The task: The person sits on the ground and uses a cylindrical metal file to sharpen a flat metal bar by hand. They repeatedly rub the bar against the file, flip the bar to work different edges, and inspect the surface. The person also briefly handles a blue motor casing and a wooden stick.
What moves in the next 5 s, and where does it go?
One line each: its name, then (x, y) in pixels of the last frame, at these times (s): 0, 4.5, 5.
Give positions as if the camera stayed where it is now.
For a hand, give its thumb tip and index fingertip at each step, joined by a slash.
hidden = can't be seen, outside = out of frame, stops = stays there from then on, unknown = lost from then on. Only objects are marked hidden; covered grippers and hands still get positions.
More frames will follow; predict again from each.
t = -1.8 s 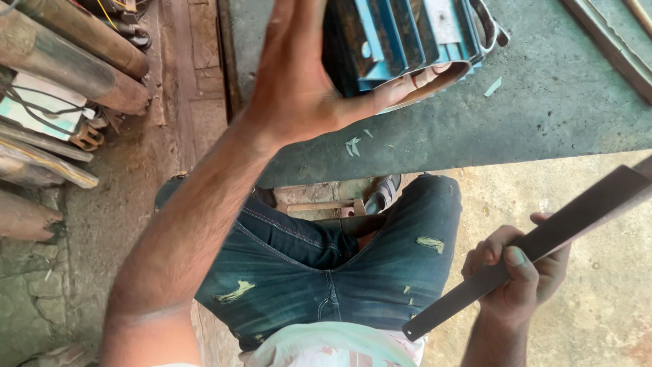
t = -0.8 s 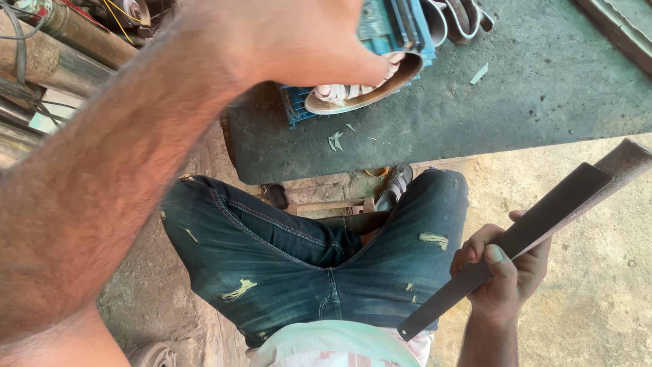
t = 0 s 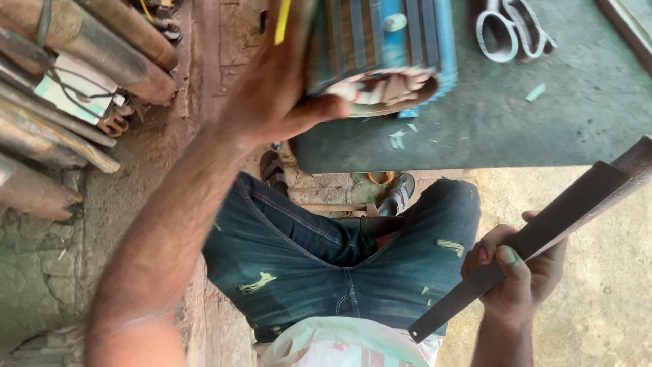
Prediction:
blue finned motor casing: (379, 53) (408, 45) (408, 45)
flat black metal blade: (517, 252) (480, 263) (486, 264)
rusty cylindrical metal rod: (581, 217) (539, 229) (548, 230)
left hand: (347, 115)/outside (287, 9)/outside unknown
right hand: (503, 248)/(525, 215) (472, 254)/(501, 235) (479, 251)/(507, 232)

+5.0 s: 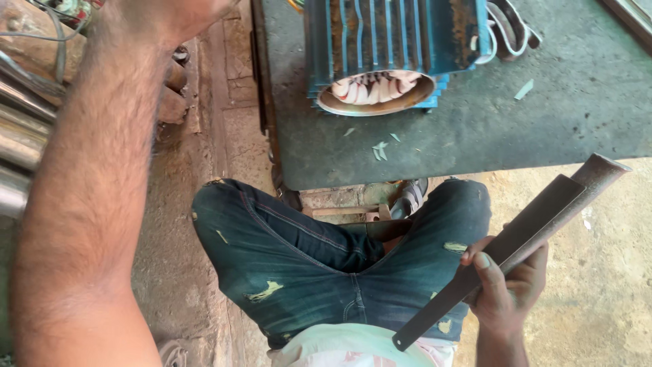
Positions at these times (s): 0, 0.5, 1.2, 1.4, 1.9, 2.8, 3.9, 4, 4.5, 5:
flat black metal blade: (489, 262) (475, 254) (387, 237) (386, 238) (394, 212) (407, 208) (413, 205) (412, 208) stops
rusty cylindrical metal rod: (550, 226) (541, 217) (425, 186) (429, 184) (486, 191) (492, 172) (505, 168) (573, 146) (488, 171) (485, 172)
right hand: (481, 249)/(510, 230) (468, 242)/(498, 226) (373, 237)/(405, 201) (395, 231)/(413, 192) (451, 234)/(466, 203) (509, 220)/(523, 175) (512, 218)/(534, 165) (526, 211)/(547, 165) (504, 220)/(527, 168) (508, 227)/(521, 175)

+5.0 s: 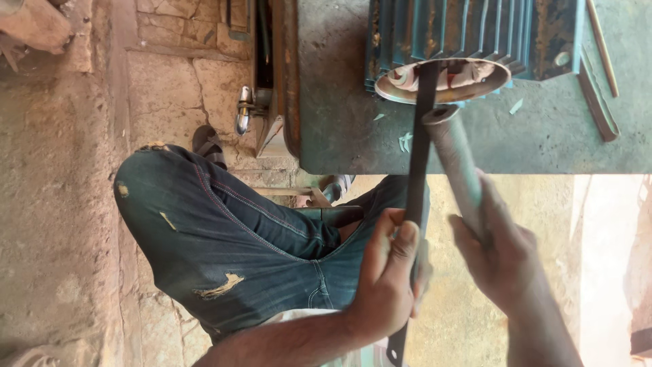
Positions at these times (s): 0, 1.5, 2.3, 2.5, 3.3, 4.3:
rusty cylindrical metal rod: (463, 178) (540, 210) (469, 187) (472, 193) (471, 176) (470, 188)
left hand: (408, 228)/(427, 236) (415, 207)/(436, 217) (412, 217)/(432, 227) (412, 217)/(428, 223) (418, 203)/(437, 210) (408, 224)/(421, 231)
right hand: (475, 229)/(494, 186) (482, 219)/(514, 166) (459, 227)/(489, 181) (462, 232)/(493, 189) (466, 216)/(500, 170) (454, 227)/(491, 183)

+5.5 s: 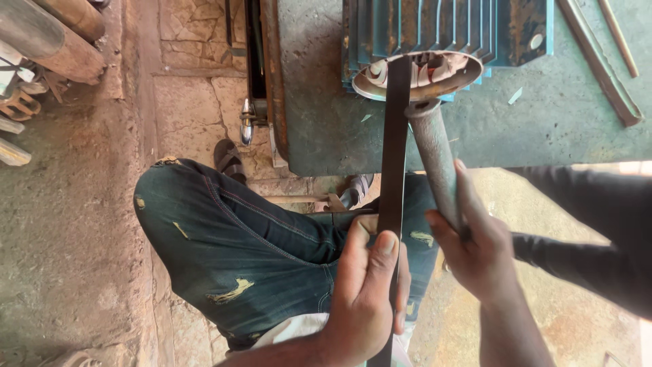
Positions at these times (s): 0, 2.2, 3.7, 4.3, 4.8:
flat black metal blade: (390, 212) hidden (431, 197) (439, 198) (442, 204)
rusty cylindrical metal rod: (441, 173) (451, 212) (535, 188) (564, 186) (593, 176)
right hand: (442, 217)/(467, 170) (435, 252)/(452, 232) (507, 219)/(521, 191) (524, 215)/(555, 179) (539, 209)/(589, 172)

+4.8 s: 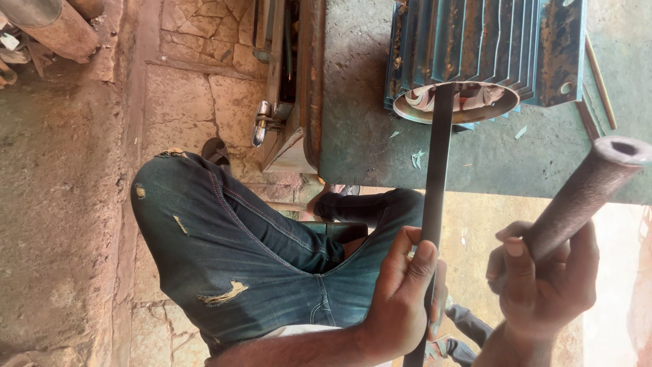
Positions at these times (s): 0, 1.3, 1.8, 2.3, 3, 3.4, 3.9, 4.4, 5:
rusty cylindrical metal rod: (565, 214) (489, 207) (493, 211) (501, 207) (515, 203) (484, 183) (585, 191) (587, 199) (583, 200)
left hand: (427, 244)/(442, 253) (428, 236)/(440, 246) (430, 228)/(444, 239) (424, 218)/(438, 230) (428, 219)/(442, 230) (426, 218)/(439, 236) (424, 229)/(437, 244) (429, 231)/(442, 243) (428, 224)/(445, 238)
right hand: (517, 239)/(561, 210) (467, 242)/(505, 195) (472, 244)/(511, 200) (479, 243)/(519, 199) (492, 241)/(536, 198) (474, 225)/(506, 178) (534, 226)/(601, 188) (540, 233)/(612, 188) (537, 238)/(608, 197)

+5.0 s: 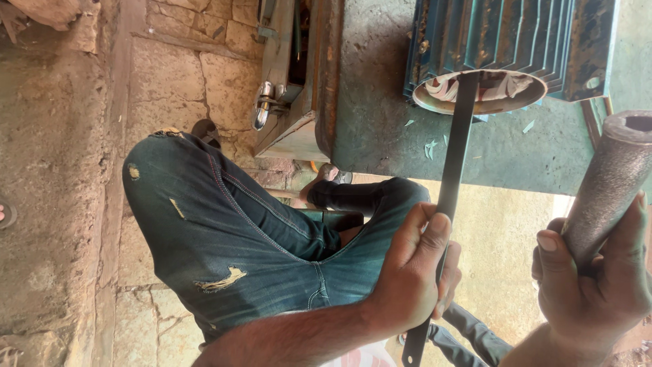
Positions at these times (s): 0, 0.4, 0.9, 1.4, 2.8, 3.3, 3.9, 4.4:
rusty cylindrical metal rod: (601, 199) (603, 200) (613, 201) (605, 201) (562, 215) (531, 204) (502, 189) (537, 202)
left hand: (442, 218)/(457, 232) (448, 223)/(462, 233) (445, 228)/(461, 237) (445, 227)/(462, 237) (433, 231)/(446, 252) (437, 219)/(450, 234) (444, 216)/(457, 230) (447, 211)/(460, 227)
right hand: (549, 236)/(627, 196) (550, 235)/(632, 197) (561, 239)/(651, 202) (553, 245)/(646, 215) (526, 233)/(586, 188) (512, 245)/(555, 194) (492, 237)/(525, 186) (519, 249)/(562, 204)

